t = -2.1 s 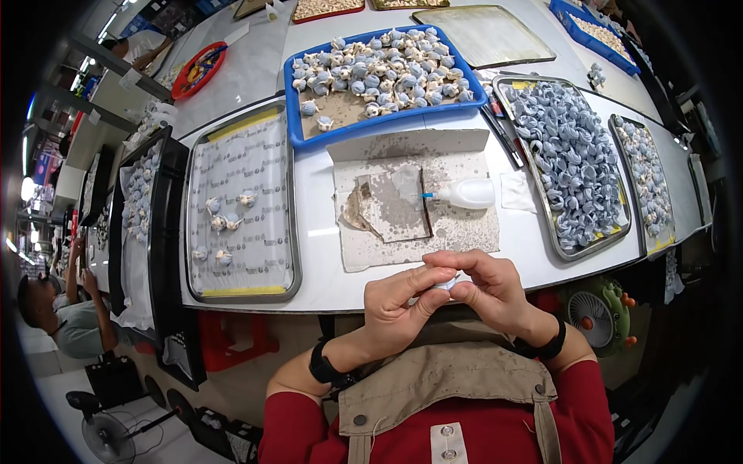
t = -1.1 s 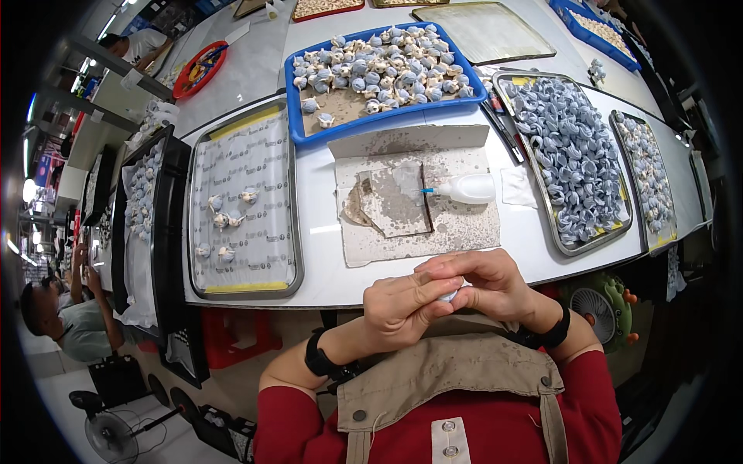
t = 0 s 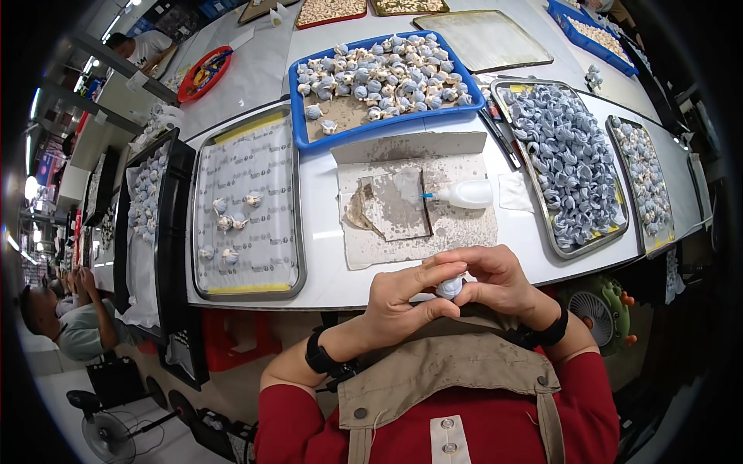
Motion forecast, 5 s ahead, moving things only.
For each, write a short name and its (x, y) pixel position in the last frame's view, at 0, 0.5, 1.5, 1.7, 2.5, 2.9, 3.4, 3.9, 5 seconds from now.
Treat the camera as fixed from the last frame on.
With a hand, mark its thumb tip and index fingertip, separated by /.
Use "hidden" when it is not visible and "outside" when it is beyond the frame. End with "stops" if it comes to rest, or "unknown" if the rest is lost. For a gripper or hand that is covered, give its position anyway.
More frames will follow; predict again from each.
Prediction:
white glue bottle with blue nozzle: (467, 194) (467, 194) (465, 197) (470, 207) (493, 261) (483, 261) (488, 258) (470, 215) (452, 212)
small doll head with blue hair: (448, 285) (440, 286) (220, 238) stops
small doll head with blue hair: (329, 126) (329, 126) (366, 220) (394, 248) (416, 260) (416, 260) (417, 258) (412, 256) (435, 247)
left hand: (453, 313)/(459, 269) (440, 301)/(448, 277) (366, 221)/(375, 204) (397, 253)/(403, 230) (430, 274)/(422, 245) (431, 275)/(424, 246) (428, 271)/(419, 246) (415, 266)/(412, 244) (441, 266)/(435, 227)
right hand: (454, 303)/(437, 259) (446, 296)/(436, 265) (474, 206)/(477, 181) (473, 222)/(482, 198) (485, 270)/(505, 249) (477, 268)/(497, 250) (482, 264)/(500, 245) (494, 201)/(504, 195) (460, 251)/(453, 256)

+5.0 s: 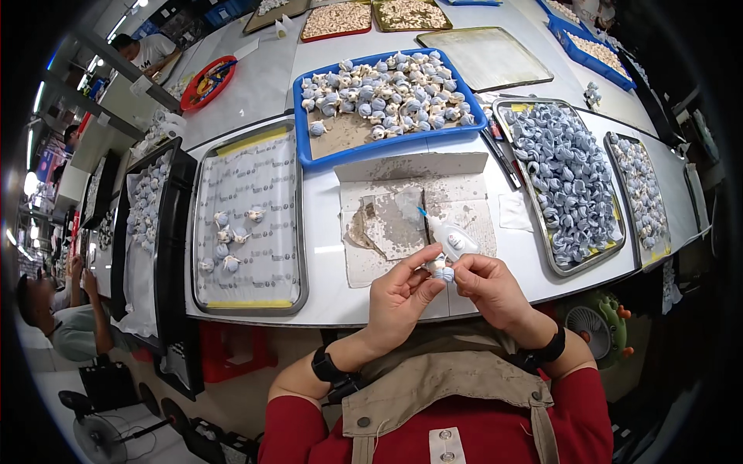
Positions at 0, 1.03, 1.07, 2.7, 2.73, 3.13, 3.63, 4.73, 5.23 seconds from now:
white glue bottle with blue nozzle: (453, 239) (453, 239) (453, 239) (452, 233) (452, 233) (457, 240) (499, 271) (486, 289) (470, 236)
small doll head with blue hair: (438, 268) (445, 287) (446, 290) hidden hidden (236, 288) stops
small doll head with blue hair: (317, 128) (317, 128) (317, 128) hidden hidden (367, 239) (421, 277) (418, 283) (410, 281)
blue-grey plastic doll hair piece: (447, 274) (445, 290) (446, 293) hidden hidden hidden hidden hidden hidden
left hand: (442, 286)/(436, 247) (446, 296)/(451, 262) (446, 299)/(452, 264) (318, 130)/(324, 118) (318, 129)/(325, 117) (347, 225)/(370, 217) (427, 290)/(423, 262) (424, 293)/(418, 265) (413, 292)/(409, 266)
right hand: (460, 271)/(453, 275) (455, 298)/(450, 251) (454, 302)/(446, 245) (464, 251)/(473, 219) (464, 252)/(473, 221) (459, 260)/(471, 236) (500, 274)/(510, 260) (487, 292)/(505, 276) (474, 243)/(484, 232)

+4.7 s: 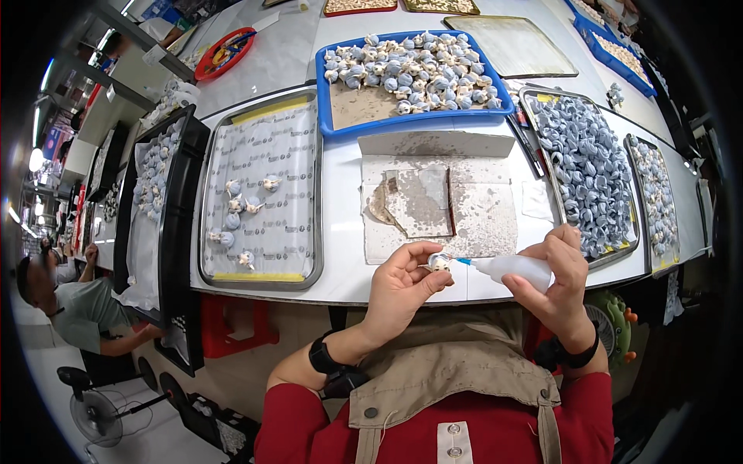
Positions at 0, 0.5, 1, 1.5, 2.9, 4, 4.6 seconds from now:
white glue bottle with blue nozzle: (517, 271) (498, 218) (489, 195) stops
small doll head with blue hair: (439, 263) (431, 261) (438, 259) (459, 257) (465, 275) (472, 298) hidden
blue-grey plastic doll hair piece: hidden hidden hidden (527, 217) (469, 278) (476, 300) hidden
left hand: (444, 275)/(438, 245) (433, 273)/(429, 246) (440, 273)/(438, 244) (461, 275)/(461, 239) (469, 294)/(477, 258) (476, 310)/(486, 285) (304, 215)/(296, 206)
right hand: (508, 278)/(528, 263) (496, 227)/(506, 216) (568, 163)/(577, 164) (538, 221)/(540, 210) (473, 292)/(470, 237) (474, 313)/(467, 279) (494, 248)/(494, 220)

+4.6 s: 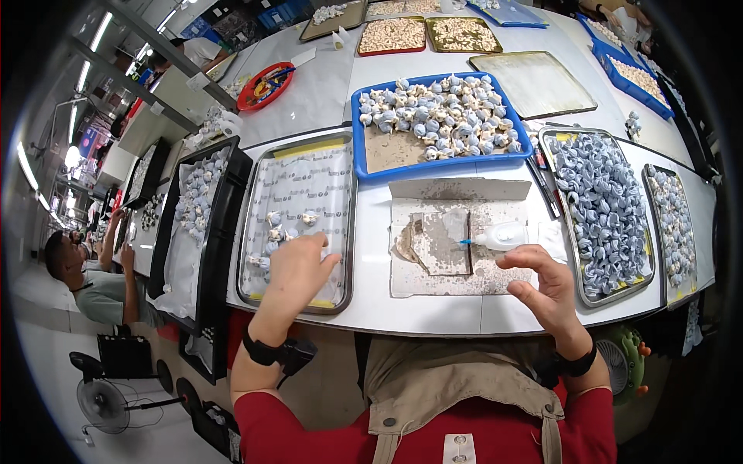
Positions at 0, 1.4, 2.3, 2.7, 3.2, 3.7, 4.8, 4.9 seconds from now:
white glue bottle with blue nozzle: (503, 237) (503, 237) (520, 261) (536, 315) (528, 314) (529, 308) (504, 238) (504, 238)
small doll head with blue hair: hidden (424, 112) (463, 291) (467, 300) (465, 299) (462, 296) (474, 297) (476, 295)
left hand: (338, 249)/(330, 241) (430, 118)/(430, 109) (461, 298)/(465, 274) (469, 310)/(468, 284) (468, 309)/(466, 284) (460, 303)/(461, 282) (472, 302)/(479, 283) (474, 302)/(481, 281)
right hand: (505, 287)/(505, 261) (532, 268)/(530, 260) (519, 275)/(530, 260) (527, 322)/(548, 302) (519, 319)/(540, 303) (520, 312)/(540, 297) (564, 186)/(569, 180) (561, 201)/(566, 187)

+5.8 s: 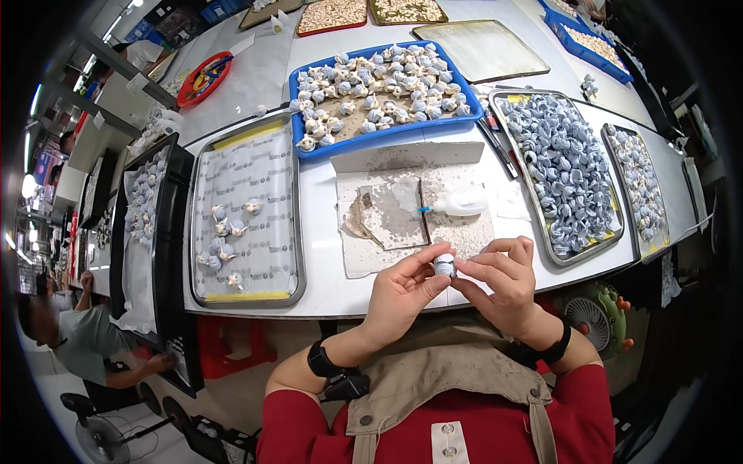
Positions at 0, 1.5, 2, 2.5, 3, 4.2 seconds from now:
small doll head with blue hair: (443, 266) (442, 274) (441, 278) (451, 297) (458, 307) hidden
blue-grey plastic doll hair piece: (445, 269) (442, 275) (441, 279) (453, 298) (462, 309) hidden
left hand: (444, 277)/(446, 244) (449, 290)/(447, 257) (447, 289)/(445, 262) (453, 314)/(462, 276) (459, 317)/(475, 292) (262, 109)/(262, 104)
right hand: (458, 281)/(460, 263) (456, 282)/(458, 271) (455, 285)/(461, 274) (452, 317)/(430, 264) (464, 323)/(444, 286) (477, 225)/(473, 221)

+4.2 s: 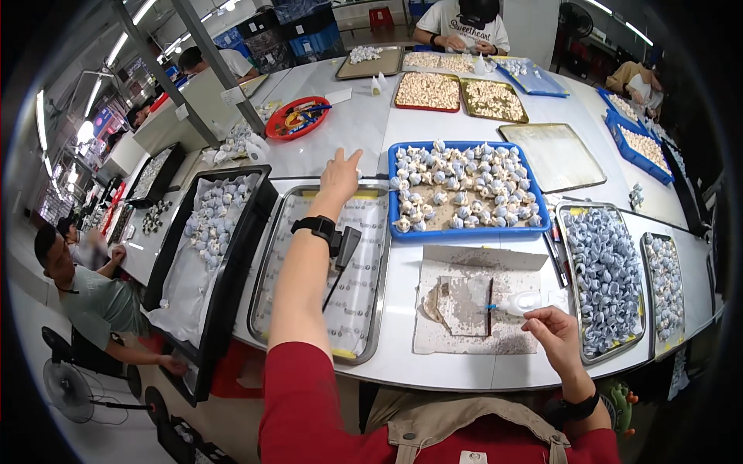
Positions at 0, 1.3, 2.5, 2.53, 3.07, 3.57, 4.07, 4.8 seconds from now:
white glue bottle with blue nozzle: (525, 304) (551, 359) (543, 365) (543, 364) (527, 315) (527, 303) stops
small doll head with blue hair: hidden (488, 354) (486, 358) (485, 357) (483, 357) (498, 360) (505, 354) (495, 353)
blue-grey plastic doll hair piece: hidden hidden hidden hidden hidden (612, 287) (546, 334) (492, 354)
left hand: (355, 171)/(355, 165) (486, 365)/(485, 341) (482, 366)/(483, 345) (482, 365)/(482, 345) (471, 359)/(485, 347) (488, 364)/(495, 347) (502, 362)/(504, 340) (493, 361)/(498, 338)
right hand: (529, 324)/(526, 320) (542, 361)/(553, 349) (530, 369)/(547, 357) (530, 368)/(547, 357) (539, 308)/(545, 305) (610, 288)/(618, 282) (531, 347)/(552, 326) (500, 363)/(505, 353)

